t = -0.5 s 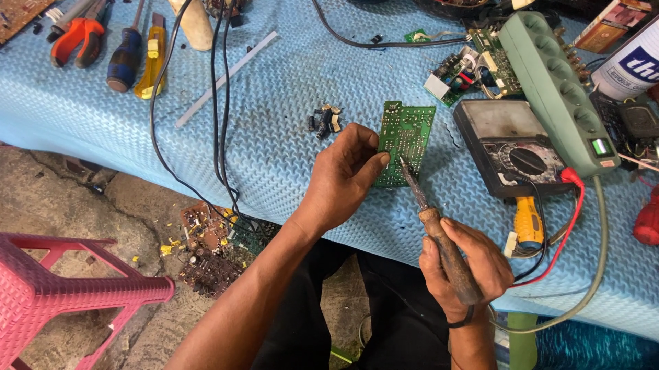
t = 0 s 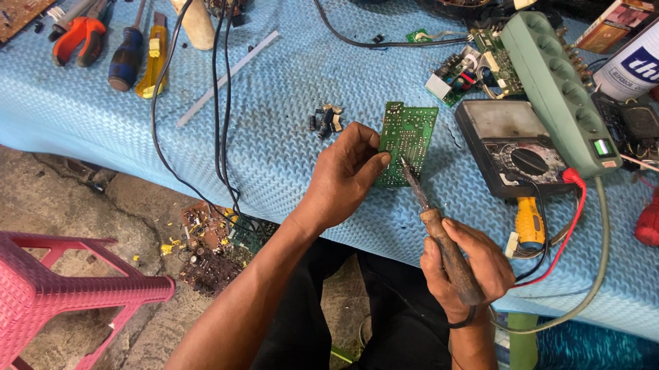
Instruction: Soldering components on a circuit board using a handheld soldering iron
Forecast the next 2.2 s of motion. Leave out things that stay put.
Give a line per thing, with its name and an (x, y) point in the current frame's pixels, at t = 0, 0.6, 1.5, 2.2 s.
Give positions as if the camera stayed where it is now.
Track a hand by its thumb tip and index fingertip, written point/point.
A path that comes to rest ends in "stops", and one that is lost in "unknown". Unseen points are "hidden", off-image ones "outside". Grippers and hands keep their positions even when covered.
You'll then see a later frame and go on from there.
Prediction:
wooden-handled soldering iron: (439, 232) (439, 232) (444, 233) (479, 219)
right hand: (433, 241)/(449, 228) (433, 241)/(450, 228) (436, 242)/(452, 227) (453, 237)/(475, 220)

